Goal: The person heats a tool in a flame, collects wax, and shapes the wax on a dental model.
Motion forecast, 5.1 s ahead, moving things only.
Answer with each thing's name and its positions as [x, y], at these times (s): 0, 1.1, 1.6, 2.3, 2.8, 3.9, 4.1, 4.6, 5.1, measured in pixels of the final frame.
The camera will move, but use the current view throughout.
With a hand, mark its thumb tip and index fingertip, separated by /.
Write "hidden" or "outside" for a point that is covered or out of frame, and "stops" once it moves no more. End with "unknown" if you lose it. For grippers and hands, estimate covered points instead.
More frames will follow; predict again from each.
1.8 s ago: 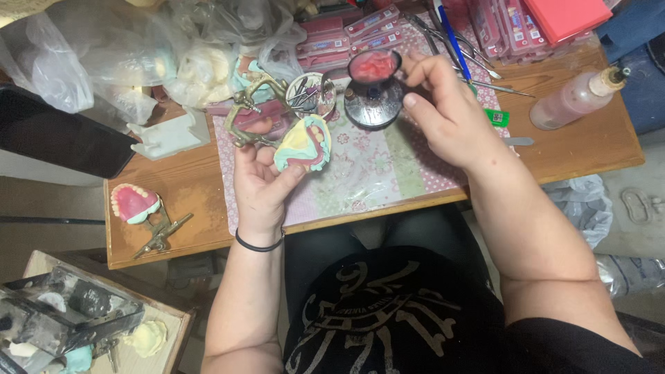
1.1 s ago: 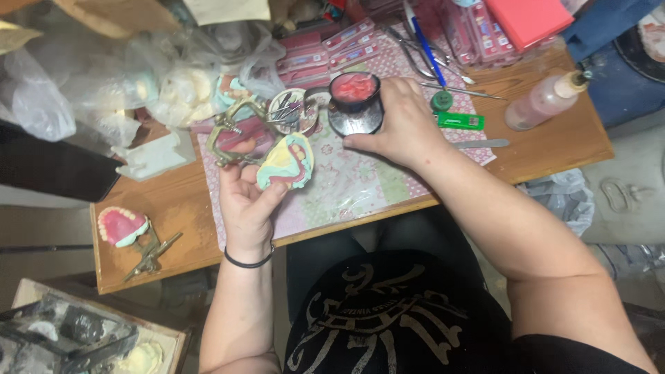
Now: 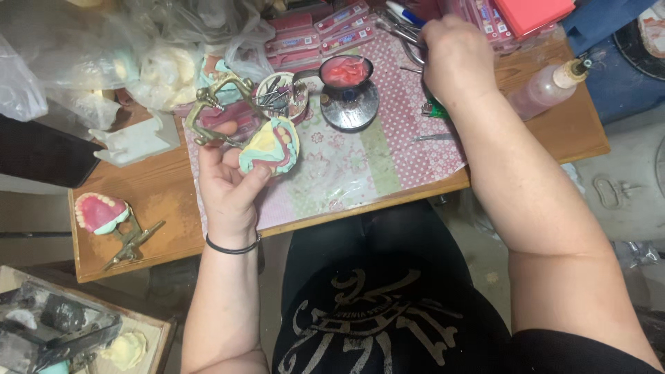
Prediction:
dental model with yellow and blue plaster on brass articulator: [259, 136] [253, 137] [260, 139] [259, 140] [259, 140] [261, 120] [266, 125] [273, 131] [273, 134]
metal wax carving tool: hidden [462, 120] [449, 115] [450, 95] [445, 105] [401, 96] stops
green lighter: [435, 109] [435, 109] [435, 93] [430, 84] [425, 45] stops
left hand: [266, 168]/[234, 131] [259, 166]/[234, 126] [267, 169]/[239, 126] [263, 173]/[238, 130] [264, 174]/[238, 131] [276, 156]/[247, 126] [283, 162]/[251, 130] [287, 168]/[245, 117] [287, 172]/[244, 115]
right hand: [437, 53]/[425, 40] [426, 142]/[453, 125] [441, 104]/[443, 112] [450, 98]/[449, 86] [449, 94]/[446, 99] [401, 87]/[382, 85] [404, 84]/[390, 85] [415, 81]/[391, 85] [417, 82]/[392, 84]

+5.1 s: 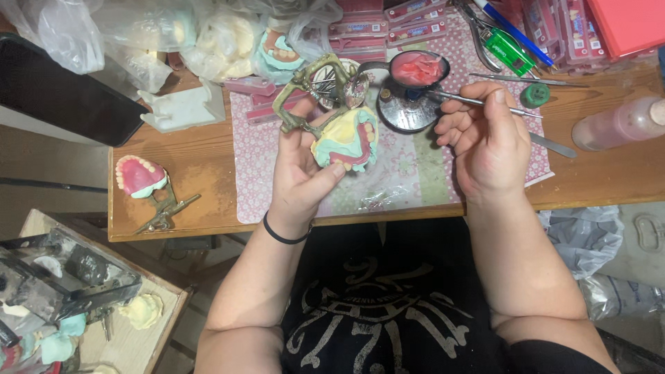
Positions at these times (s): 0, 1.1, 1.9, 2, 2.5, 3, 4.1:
metal wax carving tool: [483, 103] [438, 161] [476, 113] [474, 109] [479, 104] stops
left hand: [343, 170]/[306, 103] [359, 178]/[322, 105] [344, 166]/[304, 102] [342, 165]/[305, 100] [338, 164]/[305, 100] stops
right hand: [501, 94]/[469, 91] [411, 217]/[416, 178] [470, 110]/[464, 103] [471, 106]/[466, 101] [493, 98]/[469, 93] stops

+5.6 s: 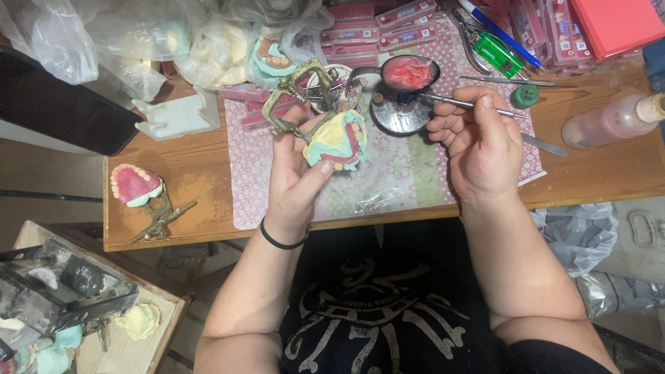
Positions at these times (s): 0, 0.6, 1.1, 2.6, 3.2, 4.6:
metal wax carving tool: [469, 105] [470, 106] [476, 108] [486, 103] [477, 111] [473, 104]
right hand: [487, 100]/[460, 95] [487, 100]/[460, 95] [489, 101]/[464, 100] [503, 100]/[482, 90] [484, 107]/[468, 98] [484, 98]/[463, 94]

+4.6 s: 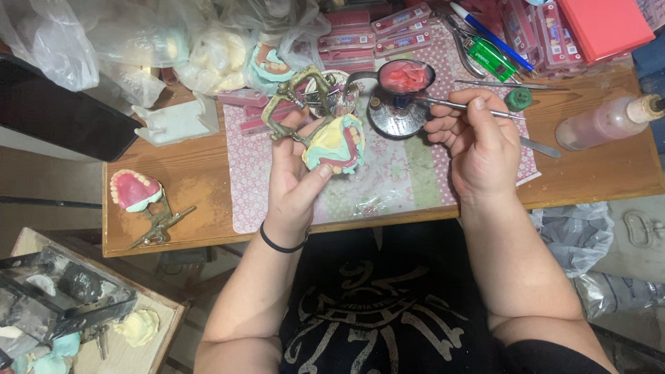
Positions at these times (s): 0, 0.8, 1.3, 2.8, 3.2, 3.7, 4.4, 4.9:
metal wax carving tool: [468, 107] [473, 110] [469, 111] [477, 138] [481, 102] [470, 132] [413, 195] [413, 195]
left hand: [329, 171]/[300, 113] [328, 171]/[298, 113] [328, 173]/[297, 115] [326, 175]/[300, 119] [322, 174]/[298, 118] [321, 176]/[299, 116] [317, 176]/[302, 112] [314, 175]/[302, 113]
right hand: [479, 101]/[458, 97] [482, 102]/[462, 96] [480, 103]/[460, 99] [466, 125]/[463, 132] [488, 90]/[476, 92] [475, 125]/[461, 124] [412, 198]/[403, 190] [413, 197]/[404, 191]

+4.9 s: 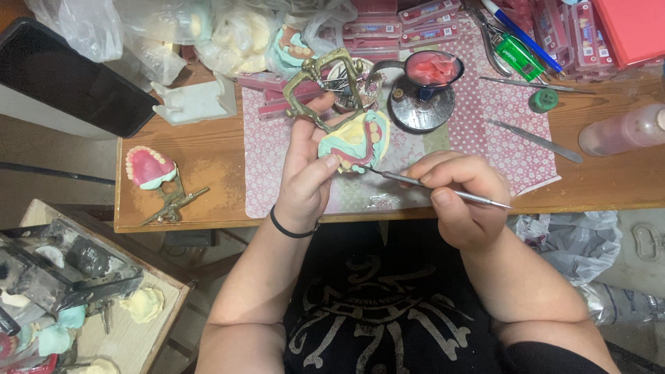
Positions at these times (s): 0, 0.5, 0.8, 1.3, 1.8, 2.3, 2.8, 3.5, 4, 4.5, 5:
dental model with yellow and blue plaster on brass articulator: [344, 127] [348, 130] [349, 130] [351, 131] [341, 128] [346, 137] [347, 143] [345, 143] [340, 140] [347, 142] [353, 146]
metal wax carving tool: [439, 188] [433, 167] [435, 166] [521, 113] [514, 95] [513, 111] [429, 155] [510, 114] [509, 94] [499, 112] [421, 159]
left hand: [337, 162]/[327, 98] [340, 164]/[327, 97] [343, 166]/[328, 99] [343, 161]/[334, 110] [368, 178]/[298, 90] [364, 177]/[314, 106] [355, 187]/[318, 104] [354, 185]/[317, 104] [352, 185]/[310, 105] [355, 181]/[320, 105] [356, 186]/[333, 106]
right hand: [439, 190]/[430, 183] [431, 171]/[421, 168] [425, 172]/[417, 169] [527, 103]/[508, 102] [531, 81]/[504, 85] [532, 99]/[505, 103] [439, 145]/[423, 148] [525, 98]/[499, 104] [523, 81]/[501, 85] [516, 100]/[491, 104] [425, 152]/[415, 154]

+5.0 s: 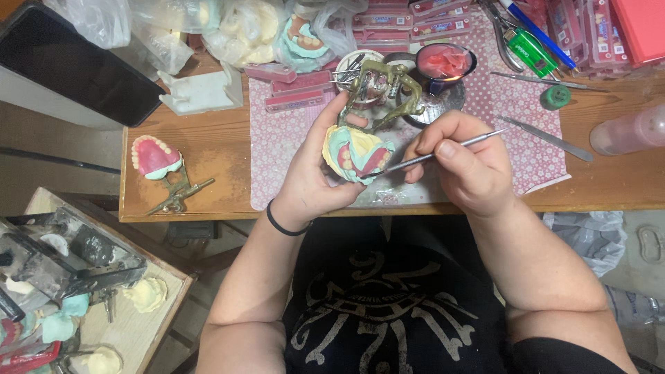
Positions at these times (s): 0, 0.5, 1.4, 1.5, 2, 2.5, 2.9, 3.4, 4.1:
metal wax carving tool: [432, 154] [444, 158] [521, 90] [521, 90] [439, 149] [439, 165] [444, 167] [444, 171] [546, 93]
left hand: [364, 180]/[343, 98] [363, 180]/[343, 98] [365, 175]/[332, 95] [367, 174]/[332, 96] [370, 180]/[345, 116] [371, 179]/[346, 120] [370, 180]/[345, 120] [367, 177]/[347, 125] [365, 177]/[342, 123]
right hand: [437, 146]/[426, 148] [442, 155]/[433, 148] [540, 78]/[514, 81] [539, 78]/[514, 80] [448, 136]/[426, 145] [441, 165]/[427, 160] [437, 172]/[427, 166] [440, 174]/[429, 164] [561, 75]/[522, 79]

